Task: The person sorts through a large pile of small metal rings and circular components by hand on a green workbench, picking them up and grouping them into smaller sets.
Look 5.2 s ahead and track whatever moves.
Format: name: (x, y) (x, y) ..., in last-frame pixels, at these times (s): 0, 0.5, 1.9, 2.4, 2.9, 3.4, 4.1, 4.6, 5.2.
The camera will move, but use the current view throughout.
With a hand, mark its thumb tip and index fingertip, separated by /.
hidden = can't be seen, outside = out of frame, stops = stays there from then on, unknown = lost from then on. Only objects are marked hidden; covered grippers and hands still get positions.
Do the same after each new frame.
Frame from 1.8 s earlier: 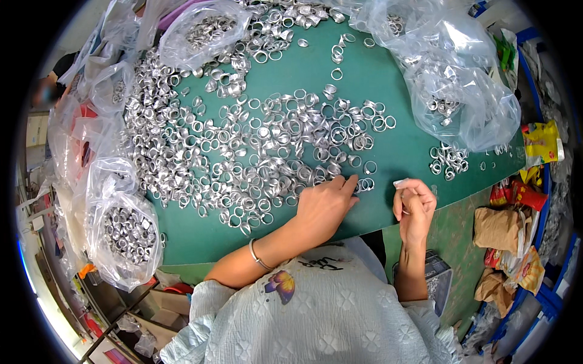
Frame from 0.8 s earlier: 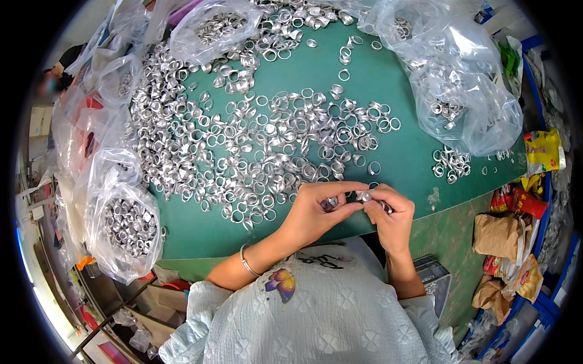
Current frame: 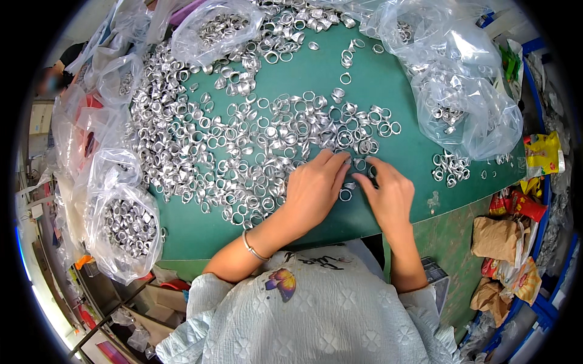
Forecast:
bunch of silver rings: (331, 201) (335, 193) (324, 149) (324, 168) (340, 174) (355, 181) (335, 176) (343, 161) (345, 165)
small bunch of silver rings: (379, 210) (377, 202) hidden (393, 177) (393, 179) (394, 181) (398, 175) (401, 171) (402, 154)
silver ring: (385, 114) (385, 114) (385, 114) (385, 114) (385, 114) (385, 114) (385, 114) (387, 143) hidden
left hand: (339, 168)/(346, 156) (358, 193)/(362, 177) (350, 152)/(350, 151) (352, 173)/(353, 167) (353, 155)/(348, 172) (374, 188)/(392, 165) (351, 154)/(361, 183) (365, 156)/(370, 145) (357, 156)/(360, 147)
right hand: (364, 174)/(372, 162) (376, 182)/(370, 181) (382, 143)/(393, 125) (363, 178)/(370, 147) (381, 156)/(390, 142) (376, 183)/(377, 169) (390, 133)/(401, 116) (390, 147)/(387, 150) (387, 166)/(388, 148)

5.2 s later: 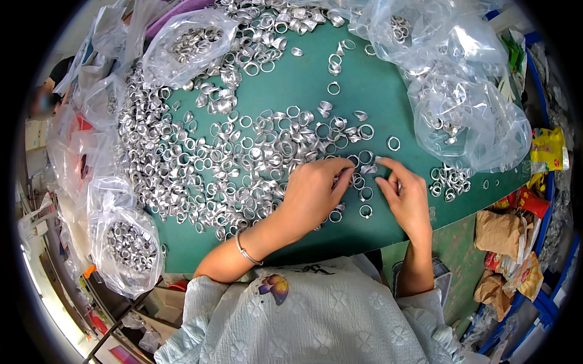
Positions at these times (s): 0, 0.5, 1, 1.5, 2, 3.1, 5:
bunch of silver rings: (334, 186) (336, 189) hidden hidden hidden hidden (287, 213)
small bunch of silver rings: (397, 170) (398, 156) (392, 183) hidden hidden hidden (335, 213)
thin silver ring: (394, 143) (394, 143) (394, 143) (385, 134) (466, 144) hidden hidden
left hand: (347, 175)/(351, 165) (350, 181)/(352, 168) (353, 182)/(352, 158) (341, 178)/(347, 165) (334, 188)/(339, 175) (290, 209)/(296, 200) (316, 215)/(316, 190)
right hand: (381, 181)/(382, 161) (377, 150)/(378, 140) (367, 175)/(370, 165) (387, 138)/(397, 125) (456, 139)/(463, 138) (342, 148)/(340, 132) (336, 186)/(326, 195)

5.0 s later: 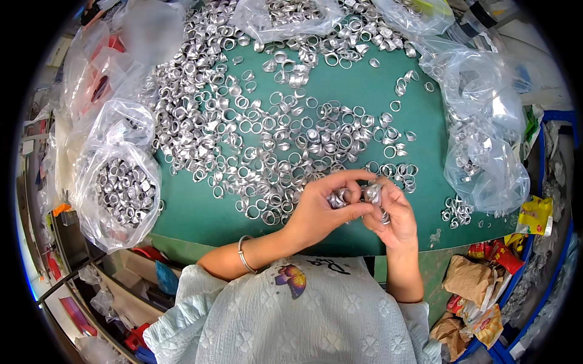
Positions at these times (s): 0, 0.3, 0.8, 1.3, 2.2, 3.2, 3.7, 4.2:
bunch of silver rings: (339, 197) (338, 210) (321, 209) (325, 192) hidden (332, 204) (334, 211) (333, 212)
small bunch of silver rings: (380, 209) (376, 216) (396, 181) hidden hidden (370, 204) (368, 212) (367, 213)
left hand: (367, 205)/(372, 183) (364, 214)/(374, 192) (333, 189)/(341, 200) (344, 191)/(352, 191) (347, 190)/(353, 197) (360, 210)/(366, 179) (360, 216)/(366, 190) (361, 216)/(367, 193)
right hand: (387, 186)/(376, 191) (387, 193)/(368, 197) (383, 164)/(381, 167) (380, 167)/(376, 173) (356, 160)/(367, 160) (376, 183)/(354, 199) (372, 189)/(353, 206) (374, 191)/(353, 206)

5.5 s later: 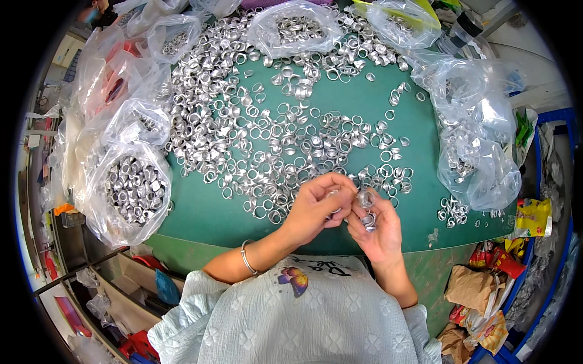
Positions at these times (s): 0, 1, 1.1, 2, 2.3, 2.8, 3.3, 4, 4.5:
small bunch of silver rings: (367, 215) (370, 216) (370, 215) hidden hidden (366, 201) (364, 204) (361, 206) (361, 209)
left hand: (352, 196)/(361, 193) (360, 205)/(365, 184) (359, 205)/(365, 187) (333, 183)/(345, 189) (336, 182)/(349, 182) (355, 204)/(357, 174) (356, 211)/(358, 178) (355, 217)/(350, 183) (348, 207)/(350, 187)
right hand: (376, 190)/(362, 196) (385, 191)/(374, 188) (385, 190)/(373, 186) (365, 143)/(374, 140) (371, 142)/(374, 141) (363, 189)/(355, 188) (358, 195)/(348, 186) (356, 193)/(351, 192) (357, 196)/(350, 191)

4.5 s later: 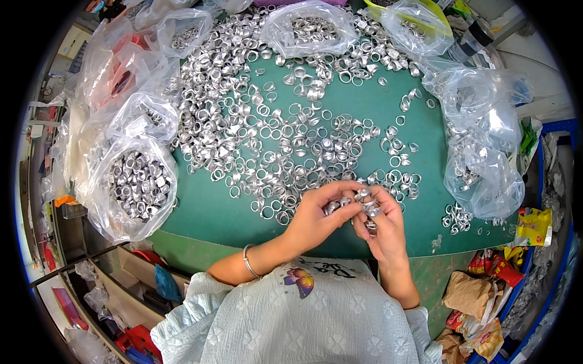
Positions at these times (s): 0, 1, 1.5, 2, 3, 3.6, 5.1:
bunch of silver rings: (334, 207) (327, 193) (301, 183) (316, 191) hidden hidden (321, 209)
small bunch of silver rings: (371, 214) (366, 215) (387, 198) (383, 201) (371, 207) (372, 210) (380, 206)
left hand: (358, 211)/(361, 191) (344, 187)/(350, 181) (316, 177)/(317, 167) (327, 188)/(331, 178) (350, 211)/(355, 197) (353, 215)/(356, 199) (329, 184)/(339, 194)
right hand: (368, 201)/(360, 195) (367, 203)/(350, 188) (391, 178)/(381, 171) (362, 153)/(370, 154) (363, 198)/(366, 185) (363, 202)/(368, 190) (386, 191)/(377, 182)

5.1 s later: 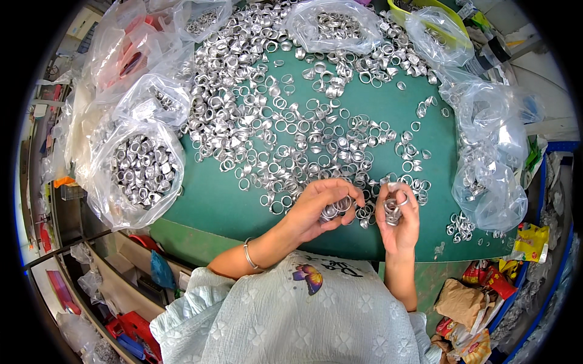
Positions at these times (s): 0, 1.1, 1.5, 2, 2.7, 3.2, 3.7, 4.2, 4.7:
bunch of silver rings: (334, 209) (324, 208) (324, 205) (338, 194) (341, 206) (324, 201) (329, 188) (341, 201) (335, 200)
small bunch of silver rings: (392, 210) (387, 166) (388, 165) (389, 197) (381, 210) (381, 197) (381, 186) (371, 204) hidden
left hand: (345, 185)/(354, 196) (334, 186)/(344, 200) (334, 183)/(343, 198) (362, 198)/(365, 187) (361, 217)/(363, 191) (330, 174)/(339, 191) (352, 191)/(354, 170) (366, 207)/(371, 179) (355, 198)/(364, 182)
right hand: (399, 196)/(391, 186) (370, 159)/(370, 149) (378, 158)/(380, 152) (367, 192)/(372, 182) (365, 200)/(371, 189) (363, 160)/(358, 144) (376, 174)/(372, 166) (370, 194)/(367, 183) (362, 197)/(359, 187)

